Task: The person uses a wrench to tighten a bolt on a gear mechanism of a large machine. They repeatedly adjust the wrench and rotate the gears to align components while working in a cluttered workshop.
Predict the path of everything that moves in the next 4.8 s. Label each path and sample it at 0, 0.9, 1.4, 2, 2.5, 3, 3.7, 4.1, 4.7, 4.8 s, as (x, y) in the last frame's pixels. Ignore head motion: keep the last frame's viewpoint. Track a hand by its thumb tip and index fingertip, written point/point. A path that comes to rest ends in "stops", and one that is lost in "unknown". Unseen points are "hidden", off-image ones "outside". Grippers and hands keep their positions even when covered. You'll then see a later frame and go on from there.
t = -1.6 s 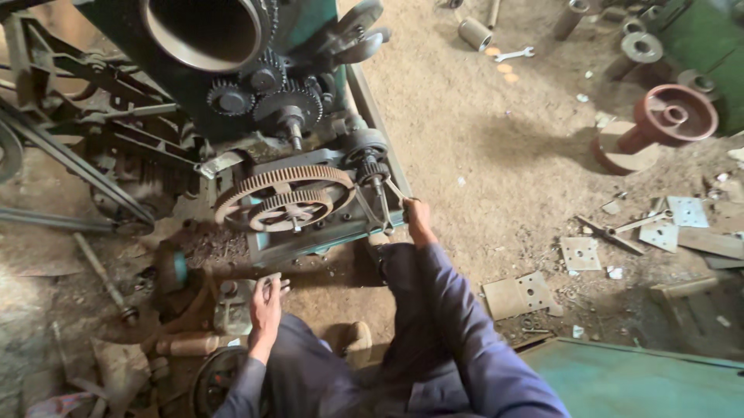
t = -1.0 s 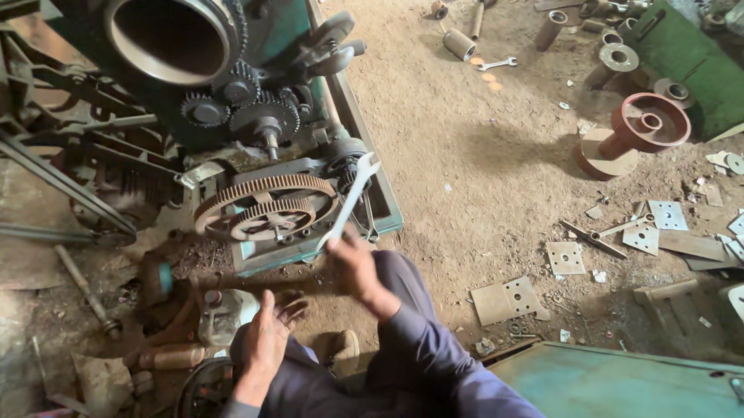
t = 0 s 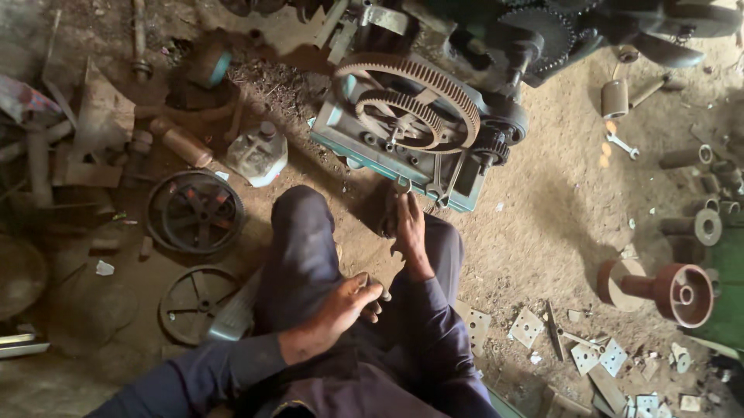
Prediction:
silver open-ended wrench: (402, 215) (427, 152) (417, 127) (437, 147) (371, 208) (393, 187) (395, 177) stops
short dark metal pin: (379, 291) (365, 302) (369, 298) (350, 266) (343, 256) (331, 249) (341, 269) (336, 275) stops
left hand: (377, 288)/(381, 293) (371, 305)/(373, 314) (369, 300)/(374, 307) (351, 271)/(358, 276) (335, 257)/(342, 261) (326, 248)/(332, 253) (336, 264)/(343, 271) (334, 271)/(340, 277) stops
right hand: (405, 192)/(398, 185) (401, 156)/(404, 160) (389, 142)/(391, 143) (396, 135)/(397, 135) (379, 173)/(370, 178) (397, 155)/(400, 157) (407, 148)/(399, 150) (406, 146)/(402, 150) (410, 149)/(394, 148) (408, 148)/(395, 145)

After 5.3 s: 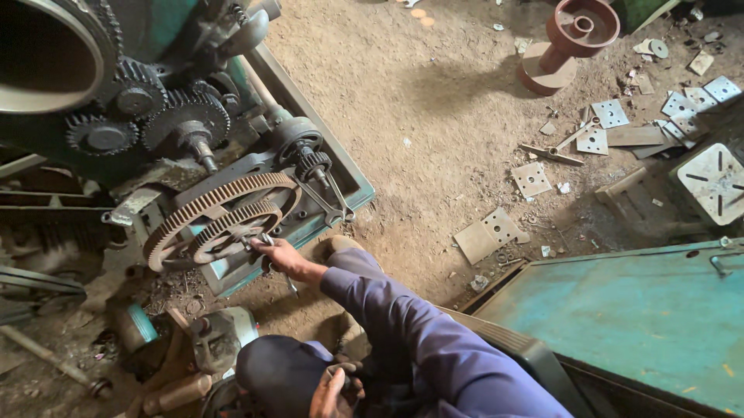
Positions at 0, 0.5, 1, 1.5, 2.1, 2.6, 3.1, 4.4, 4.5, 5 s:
short dark metal pin: (343, 368) (346, 368) (351, 367) (356, 365) (356, 364) (358, 365) (354, 367) (370, 370) stops
left hand: (338, 371)/(347, 368) (341, 370)/(350, 367) (345, 371)/(354, 368) (352, 371)/(362, 367) (354, 369)/(368, 367) (357, 370)/(370, 368) (352, 372)/(366, 369) (365, 375)/(374, 371) stops
right hand: (255, 242)/(251, 251) (253, 247)/(254, 252) (252, 249)/(251, 247) (249, 248)/(250, 252) (242, 251)/(247, 262) (245, 252)/(250, 264) (248, 257)/(245, 260) (249, 245)/(251, 258) stops

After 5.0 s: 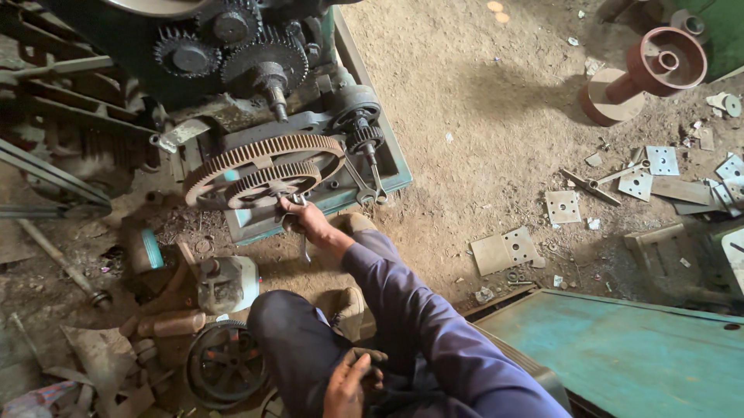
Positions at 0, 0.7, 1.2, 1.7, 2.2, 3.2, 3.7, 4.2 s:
silver open-ended wrench: (302, 230) (304, 237) (320, 264) (332, 291) (346, 259) (309, 192) (318, 231) (320, 249)
right hand: (284, 199)/(281, 212) (292, 193)/(287, 211) (294, 242)/(294, 250) (299, 285)/(300, 289) (307, 248)/(308, 252) (295, 205)/(287, 208) (301, 218)/(299, 217) (299, 241)/(299, 237)

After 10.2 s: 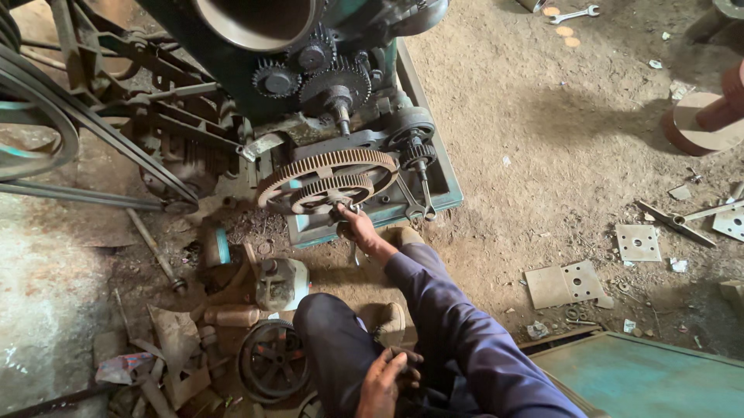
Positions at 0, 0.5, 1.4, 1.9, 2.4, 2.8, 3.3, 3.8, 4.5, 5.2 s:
silver open-ended wrench: (355, 236) (354, 236) (378, 279) (382, 277) (371, 204) (373, 203) (377, 267) (375, 239) (357, 228) (353, 239)
short dark metal pin: (407, 354) (408, 357) (411, 350) (416, 348) (393, 354) (395, 356) (397, 348) (391, 339) (392, 327) (396, 336)
left hand: (401, 356)/(411, 357) (402, 359)/(410, 360) (411, 353)/(421, 357) (418, 352)/(429, 356) (393, 358)/(403, 360) (396, 362)/(406, 365) (397, 348)/(407, 352) (391, 337)/(400, 340) (385, 330)/(396, 325) (390, 319)/(401, 316)
right hand: (342, 206)/(335, 217) (341, 207)/(337, 217) (361, 285)/(363, 278) (360, 283)/(355, 278) (341, 222)/(346, 216) (345, 219)/(345, 214) (362, 239)/(361, 248) (348, 220)/(358, 225) (343, 206)/(338, 205) (341, 218)/(332, 230)

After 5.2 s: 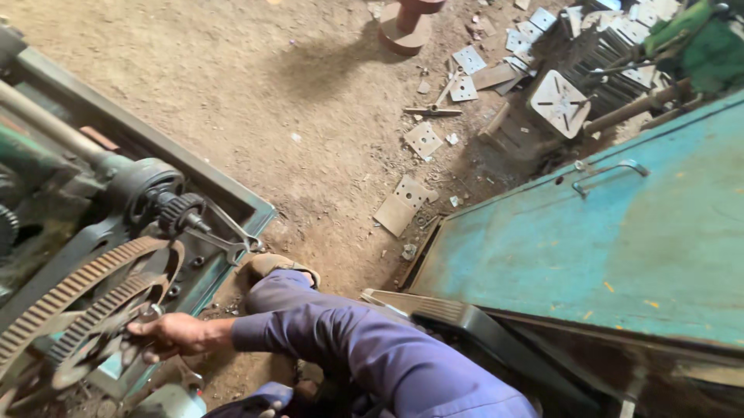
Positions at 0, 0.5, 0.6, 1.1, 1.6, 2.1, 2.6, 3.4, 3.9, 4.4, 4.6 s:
silver open-ended wrench: (163, 339) (161, 330) (161, 334) (146, 346) (153, 340) (152, 336) (152, 346) (157, 341) (156, 340) (154, 336) (146, 335)
short dark metal pin: (266, 395) (273, 398) (274, 398) (280, 396) stops
left hand: (248, 388)/(259, 372) (262, 412)/(273, 398) (268, 408)/(281, 396) (276, 403)/(289, 394) stops
right hand: (127, 332)/(128, 352) (125, 328)/(112, 333) (114, 323)/(119, 333) (93, 331)/(98, 343) (104, 327)/(116, 340) (97, 337)/(100, 334) (105, 321)/(108, 339) (110, 322)/(113, 335) (102, 327)/(111, 335) (98, 333)/(109, 330) (97, 336)/(107, 332)

